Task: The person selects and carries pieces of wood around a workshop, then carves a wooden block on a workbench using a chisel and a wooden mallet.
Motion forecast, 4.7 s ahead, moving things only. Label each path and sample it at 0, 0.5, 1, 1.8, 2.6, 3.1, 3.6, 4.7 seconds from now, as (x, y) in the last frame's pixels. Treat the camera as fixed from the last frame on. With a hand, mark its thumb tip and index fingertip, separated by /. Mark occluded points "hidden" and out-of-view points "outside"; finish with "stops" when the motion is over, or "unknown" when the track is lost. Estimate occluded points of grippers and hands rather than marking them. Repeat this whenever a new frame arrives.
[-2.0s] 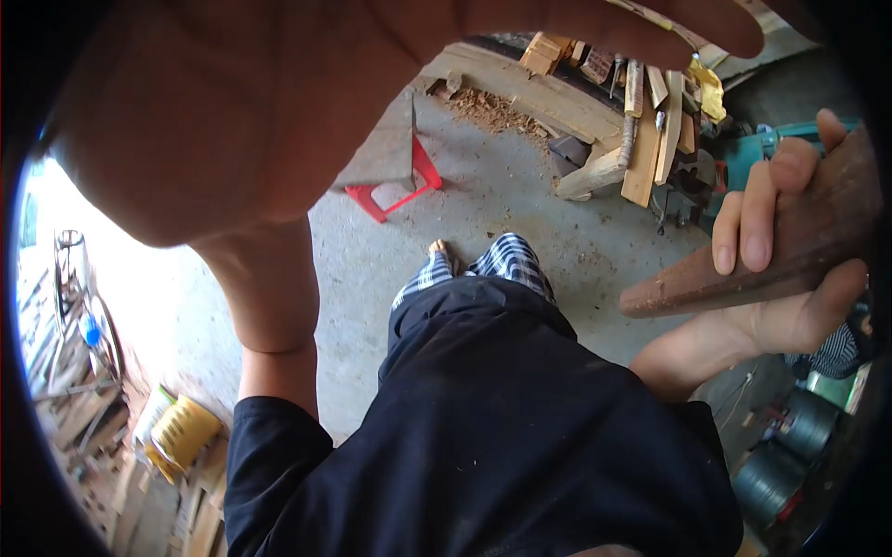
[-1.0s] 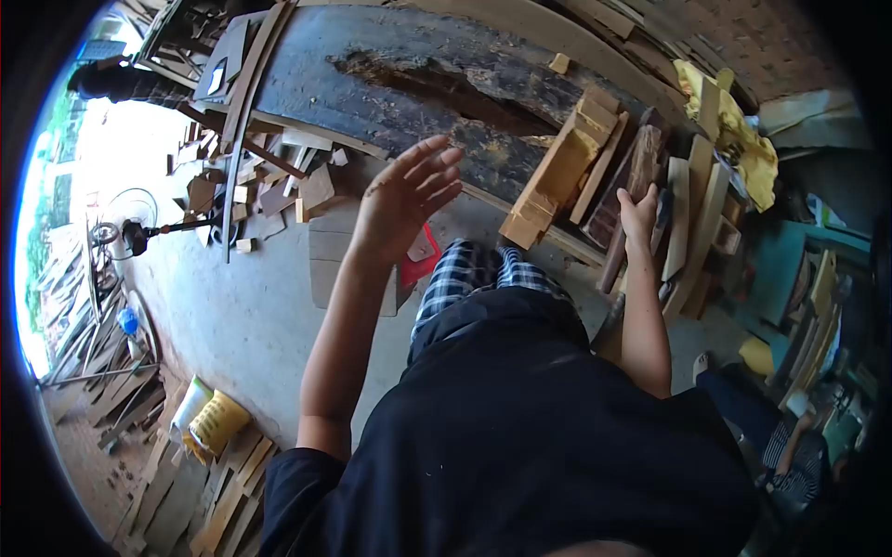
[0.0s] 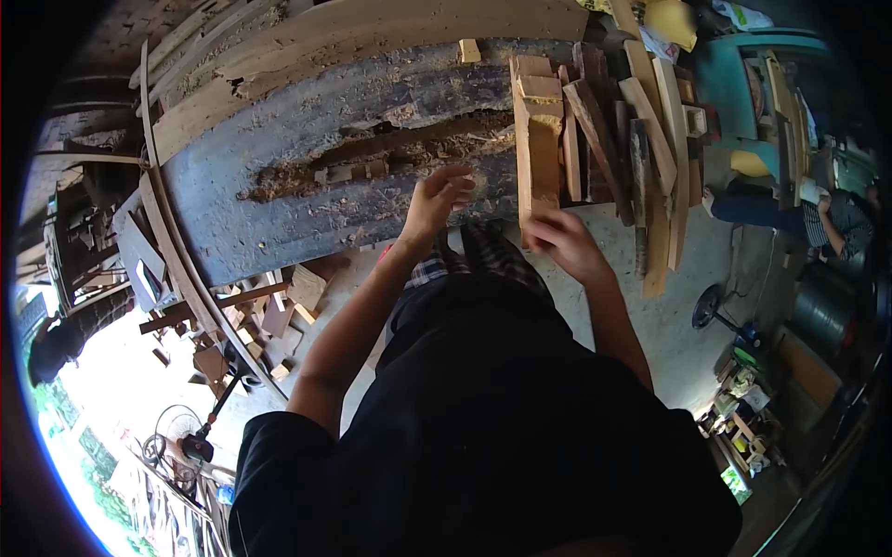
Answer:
pale hollowed wooden block: (538, 142) (538, 142) (533, 137) (505, 130) (483, 125) (400, 164) (361, 157) (368, 162)
wooden-handled chisel: (623, 132) (623, 132) (623, 132) (623, 132) (638, 101) (629, 71) (454, 103) (305, 215)
left hand: (460, 178)/(469, 171) (495, 209)/(506, 200) (426, 160)/(437, 153) (450, 185)/(454, 179) (455, 172)/(436, 155) (377, 215)/(364, 203) (350, 196)/(327, 179) (312, 190)/(314, 199)
right hand: (530, 228)/(524, 228) (483, 190)/(479, 167) (519, 222)/(558, 195) (607, 172)/(612, 163) (639, 89)/(648, 90) (661, 66)/(660, 56) (475, 90)/(470, 64) (582, 141)/(604, 118)

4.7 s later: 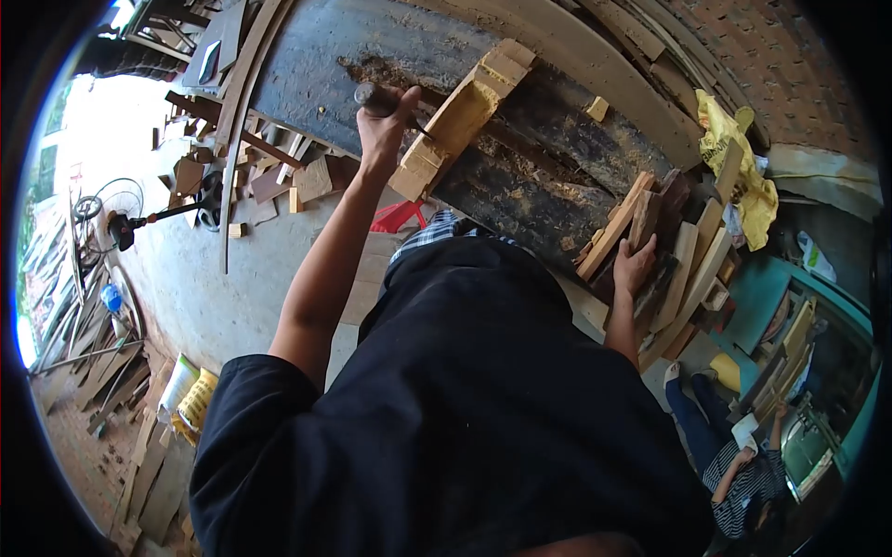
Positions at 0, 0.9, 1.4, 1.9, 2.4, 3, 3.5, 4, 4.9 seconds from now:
dark wooden club mallet: (638, 240) (449, 144) (434, 153) (492, 156) (452, 150) (491, 169) (474, 149) (420, 155) (413, 169)
wooden-handled chisel: (390, 107) (399, 140) (370, 141) (392, 140) (431, 140) (369, 132) (403, 130) hidden hidden
left hand: (417, 93)/(411, 101) (427, 130)/(417, 127) (399, 131)/(390, 127) (423, 130)/(415, 128) (459, 143)/(443, 129) (403, 125)/(397, 125) (426, 126)/(416, 127) (442, 133)/(425, 125) (446, 147)/(430, 132)
right hand: (624, 238)/(653, 236) (443, 179)/(465, 88) (428, 163)/(433, 98) (471, 156)/(497, 102) (441, 171)/(455, 95) (478, 178)/(500, 121) (455, 163)/(485, 93) (424, 170)/(436, 83) (420, 189)/(419, 106)

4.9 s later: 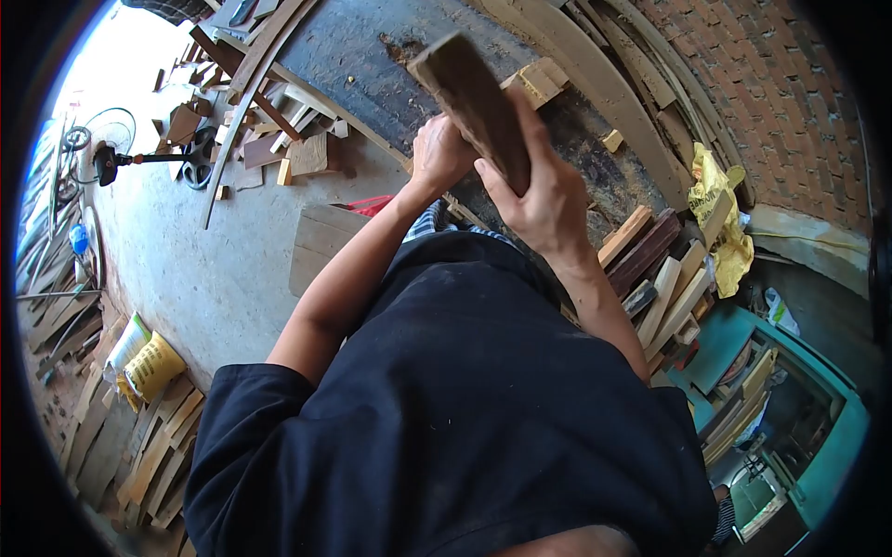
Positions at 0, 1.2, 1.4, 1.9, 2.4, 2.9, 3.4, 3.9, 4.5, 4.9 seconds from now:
dark wooden club mallet: (495, 139) (522, 133) (520, 129) (476, 144) (548, 171) (549, 139) (499, 133) (552, 152) (481, 155) (545, 152)
wooden-handled chisel: hidden (474, 125) (473, 128) (445, 138) (422, 115) (470, 131) (457, 126) (454, 109) (438, 97) (427, 90)
left hand: (492, 137)/(478, 120) (498, 137)/(490, 121) (499, 140)/(495, 120) (475, 146)/(472, 128) (465, 125)/(457, 123) (497, 140)/(488, 130) (486, 132)/(479, 114) (489, 126)/(478, 121) (482, 155)/(478, 136) (459, 97)/(452, 94)
right hand: (488, 162)/(520, 85) (503, 153)/(541, 96) (500, 147)/(539, 89) (476, 166)/(506, 95) (532, 169)/(562, 128) (527, 163)/(573, 95) (495, 154)/(520, 96) (535, 159)/(569, 115) (477, 177)/(502, 102) (526, 156)/(556, 110)

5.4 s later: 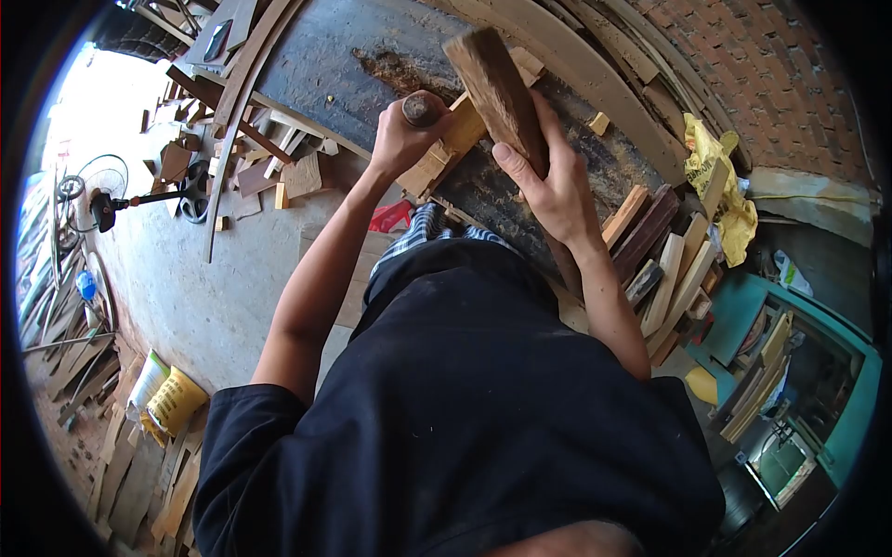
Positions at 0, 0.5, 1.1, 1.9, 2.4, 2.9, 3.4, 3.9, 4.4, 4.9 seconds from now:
dark wooden club mallet: (519, 136) (456, 134) (458, 130) (515, 147) (463, 133) (522, 141) (640, 223) (656, 242) stops
wooden-handled chisel: (420, 111) (423, 122) (427, 136) (417, 112) (417, 105) (417, 97) (413, 113) (417, 116) (520, 178) (489, 178)
left hand: (450, 119)/(441, 116) (455, 131)/(446, 106) (460, 141)/(452, 118) (446, 120)/(440, 112) (470, 139)/(466, 113) (455, 108)/(450, 105) (452, 119)/(448, 114) (456, 122)/(452, 117) (520, 200)/(538, 193) (484, 208)/(498, 207)
right hand: (501, 147)/(530, 87) (444, 169)/(472, 84) (447, 167)/(476, 76) (495, 156)/(530, 102) (459, 161)/(487, 83) (509, 149)/(544, 97) (629, 203)/(656, 190) (618, 242)/(632, 248) (585, 240)/(597, 235) (585, 244)/(601, 232)

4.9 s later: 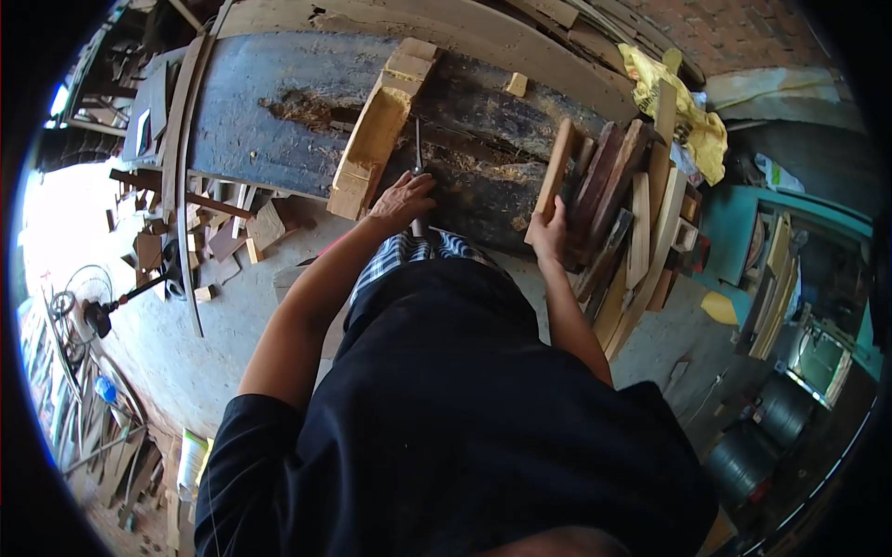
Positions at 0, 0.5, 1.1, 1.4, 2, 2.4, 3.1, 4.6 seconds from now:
light wooden slat with a slot: (552, 178) (433, 202) (317, 277) (276, 296) (293, 382) (326, 439) (330, 475) hidden
left hand: (420, 211)/(434, 205) (481, 187)/(485, 182) (416, 205)/(420, 201) (360, 225)/(365, 220) (368, 280)/(386, 284) (369, 337)/(387, 336) (334, 442)/(339, 433) (372, 437)/(373, 424)
right hand: (537, 213)/(551, 194) (507, 193)/(484, 195) (414, 218)/(408, 206) (386, 250)/(383, 242) (431, 275)/(430, 267) (432, 345)/(426, 334) (470, 375)/(464, 366) (484, 397)/(482, 390)

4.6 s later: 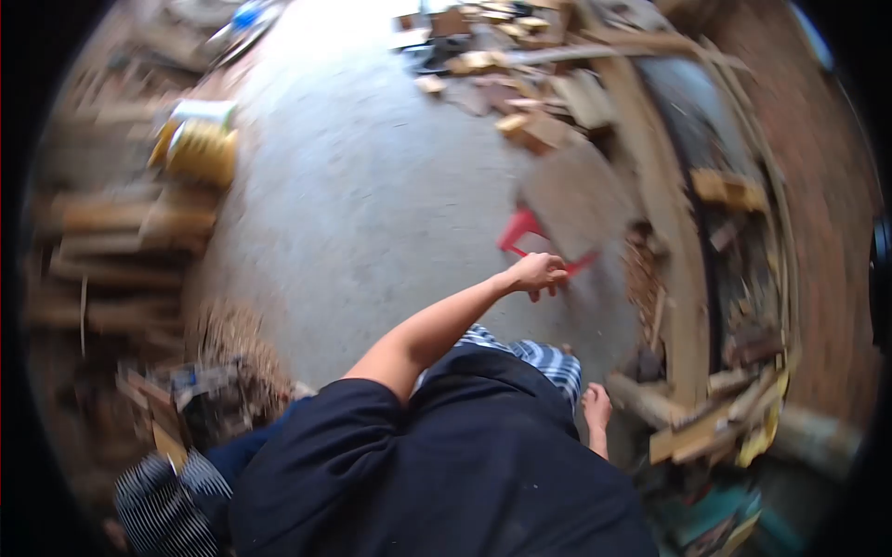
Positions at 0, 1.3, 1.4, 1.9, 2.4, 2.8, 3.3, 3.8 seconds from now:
dark wooden club mallet: (761, 357) (761, 357) (761, 357) (757, 358) (799, 344) (777, 246) (788, 170) (777, 165)
wooden-handled chisel: hidden (743, 233) (763, 237) (775, 161) (765, 158) (767, 156) (761, 166) hidden
left hand: (561, 275)/(560, 273) (734, 252)/(738, 258) (757, 250)/(764, 254) (785, 168)/(782, 157) (770, 169)/(771, 153) (773, 165)/(774, 153) (767, 179)/(767, 170) (770, 174)/(771, 166)
right hand: (590, 390)/(591, 384) (768, 315)/(773, 313) (770, 334)/(777, 338) (765, 342)/(779, 355) (808, 313)/(813, 330) (788, 225)/(793, 231) (797, 170)/(811, 157) (791, 171)/(804, 157)

